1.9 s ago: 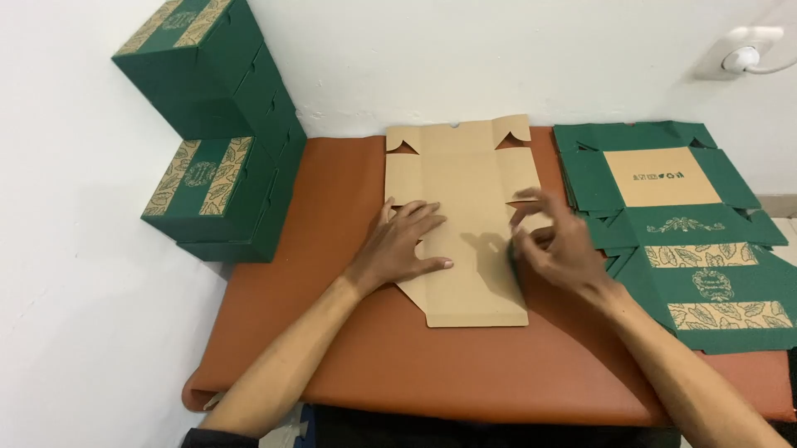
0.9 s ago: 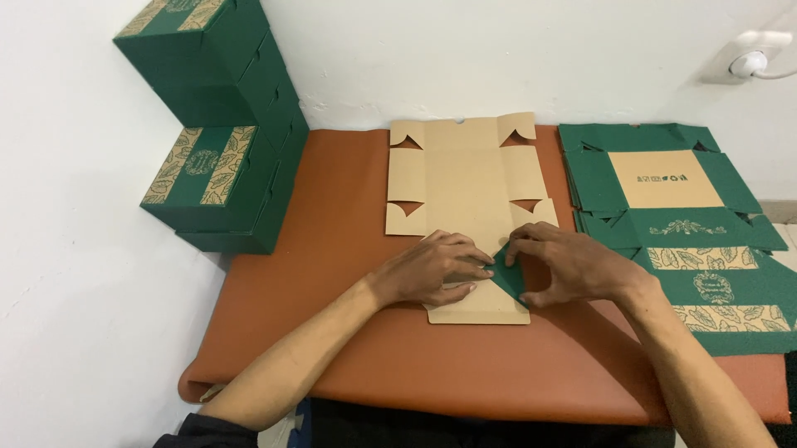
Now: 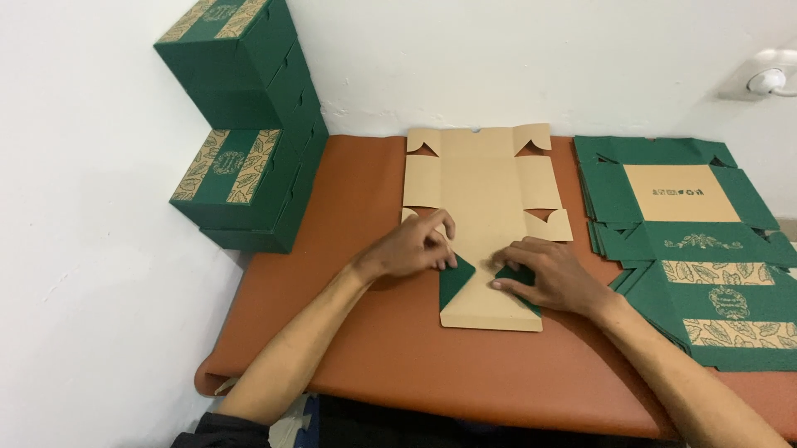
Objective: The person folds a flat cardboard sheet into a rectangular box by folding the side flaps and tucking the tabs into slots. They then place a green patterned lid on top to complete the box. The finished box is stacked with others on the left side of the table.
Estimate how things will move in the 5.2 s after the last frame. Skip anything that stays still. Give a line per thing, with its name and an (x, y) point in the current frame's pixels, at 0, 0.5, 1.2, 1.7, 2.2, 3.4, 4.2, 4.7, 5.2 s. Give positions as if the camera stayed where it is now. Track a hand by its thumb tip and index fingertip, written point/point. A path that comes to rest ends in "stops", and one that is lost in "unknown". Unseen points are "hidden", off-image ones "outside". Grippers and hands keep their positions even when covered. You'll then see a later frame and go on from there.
left hand: (449, 250)/(452, 240) (434, 247)/(438, 224) (440, 297)/(451, 272) (443, 297)/(465, 255) (444, 283)/(443, 271) (459, 320)/(457, 291) (472, 294)/(480, 265) (482, 280)/(488, 247) (471, 256)/(472, 237)
right hand: (492, 287)/(495, 266) (489, 283)/(475, 275) (488, 284)/(474, 276) (488, 282)/(474, 275) (520, 264)/(558, 280) (524, 318)/(524, 286) (536, 230)/(532, 206) (520, 230)/(519, 227) (519, 241)/(517, 235)

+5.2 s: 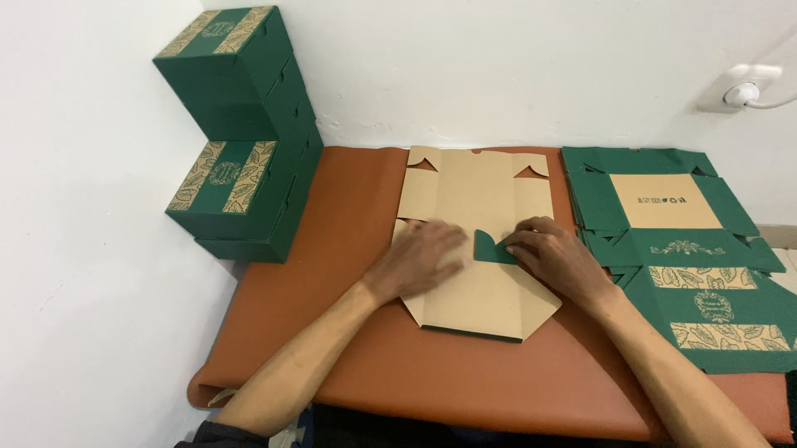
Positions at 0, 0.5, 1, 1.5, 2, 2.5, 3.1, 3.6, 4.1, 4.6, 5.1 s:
green and tan cardboard box blank: (474, 235) (473, 234) (473, 235) (473, 235) (477, 234) (477, 232) (483, 223) (496, 222) (479, 228) (477, 235) (477, 234)
left hand: (464, 264)/(465, 246) (436, 227)/(437, 222) (433, 226)/(426, 227) (432, 255)/(421, 253) (426, 240)/(438, 222) (462, 301)/(444, 263) (463, 275)/(466, 267) (449, 255)/(430, 180) (443, 227)/(419, 192) (466, 264)/(471, 230) (465, 255)/(476, 231)
right hand: (511, 250)/(509, 244) (508, 257)/(498, 251) (502, 256)/(475, 253) (502, 257)/(476, 252) (534, 238)/(546, 241) (508, 305)/(497, 275) (534, 320)/(497, 272) (554, 215)/(583, 190) (517, 226)/(526, 203) (493, 254)/(500, 222) (486, 262)/(486, 225)

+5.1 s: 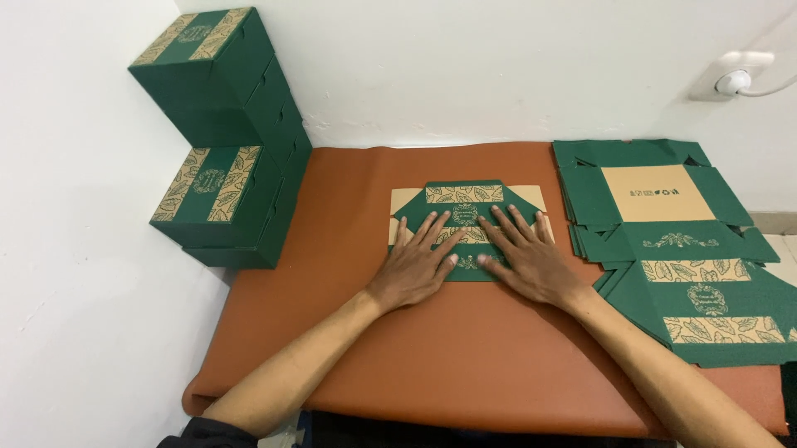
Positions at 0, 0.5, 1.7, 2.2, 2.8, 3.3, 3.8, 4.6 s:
green and tan cardboard box blank: (468, 234) (470, 234) (470, 237) (469, 251) (470, 250) (469, 252) (466, 251) (455, 299)
left hand: (456, 256)/(467, 231) (468, 273)/(460, 228) (419, 256)/(438, 245) (435, 263)/(460, 239) (448, 260)/(453, 251) (468, 281)/(455, 244) (448, 268)/(454, 248) (440, 287)/(476, 276)
right hand: (479, 261)/(477, 223) (467, 280)/(477, 221) (536, 236)/(519, 247) (508, 265)/(487, 249) (500, 251)/(487, 251) (497, 250)/(481, 249) (488, 252)/(486, 218) (478, 282)/(471, 248)

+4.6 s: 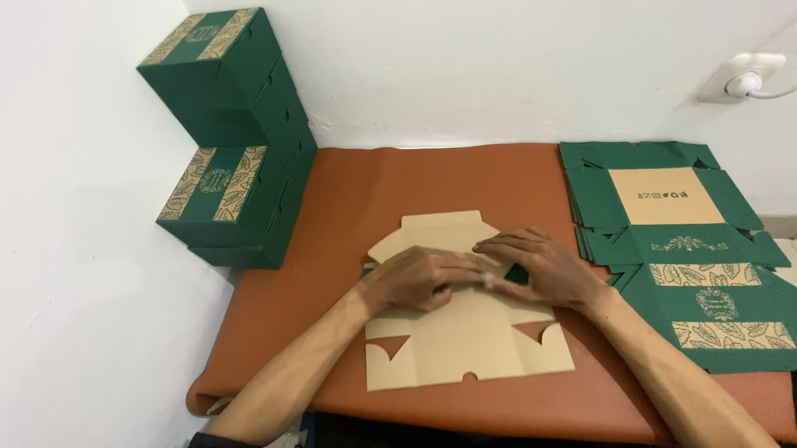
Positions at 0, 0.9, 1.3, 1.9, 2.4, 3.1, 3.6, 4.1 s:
green and tan cardboard box blank: (461, 301) (467, 264) (463, 243) (461, 242) stops
left hand: (445, 289)/(482, 279) (470, 366)/(480, 309) (474, 334)/(478, 285) (476, 296)/(480, 275) (472, 303)/(473, 281) (448, 269)/(446, 274) (420, 289)/(415, 284) (425, 318)/(420, 313)
right hand: (484, 284)/(477, 250) (522, 233)/(517, 231) (524, 243)/(545, 258) (500, 289)/(488, 282) (511, 304)/(508, 297) (485, 312)/(503, 303) (487, 315)/(469, 318) (487, 313)/(466, 317)

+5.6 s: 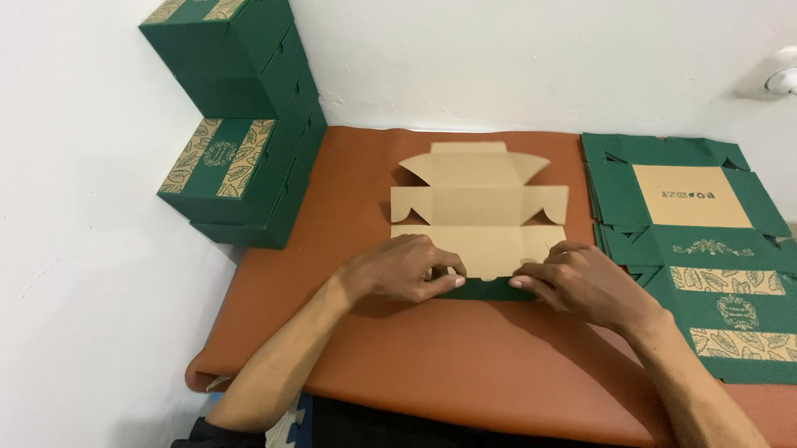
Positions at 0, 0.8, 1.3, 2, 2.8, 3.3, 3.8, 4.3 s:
left hand: (456, 280)/(458, 285) (480, 278)/(486, 236) (485, 284)/(484, 237) (473, 321)/(474, 325) (474, 281)/(496, 253) (475, 286)/(481, 275) (472, 295)/(479, 276) (416, 219)/(415, 213)
right hand: (516, 281)/(527, 282) (476, 284)/(475, 239) (489, 280)/(476, 242) (562, 202)/(574, 252) (513, 258)/(501, 247) (518, 263)/(521, 262) (523, 275)/(518, 267) (502, 272)/(502, 250)

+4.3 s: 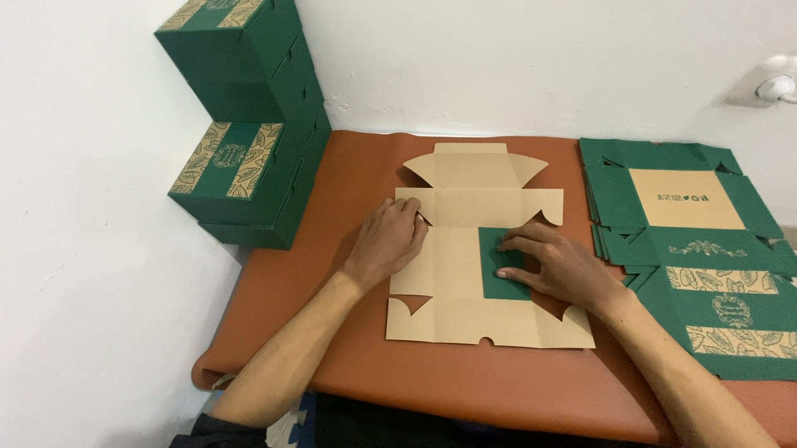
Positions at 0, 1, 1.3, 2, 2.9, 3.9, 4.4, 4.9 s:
green and tan cardboard box blank: (479, 245) (478, 245) (478, 246) (480, 245) (520, 212) (536, 218) stops
left hand: (418, 220)/(417, 215) (431, 233)/(434, 226) (429, 272)/(436, 266) (471, 269)/(467, 200) (427, 227)/(442, 199) (440, 283)/(454, 265) (470, 256)/(454, 258) (476, 263)/(461, 265)
right hand: (503, 272)/(502, 251) (500, 272)/(476, 262) (500, 271)/(477, 261) (523, 233)/(509, 212) (595, 205)/(589, 181) (515, 245)/(509, 236) (509, 246)/(499, 239) (504, 255)/(500, 246)

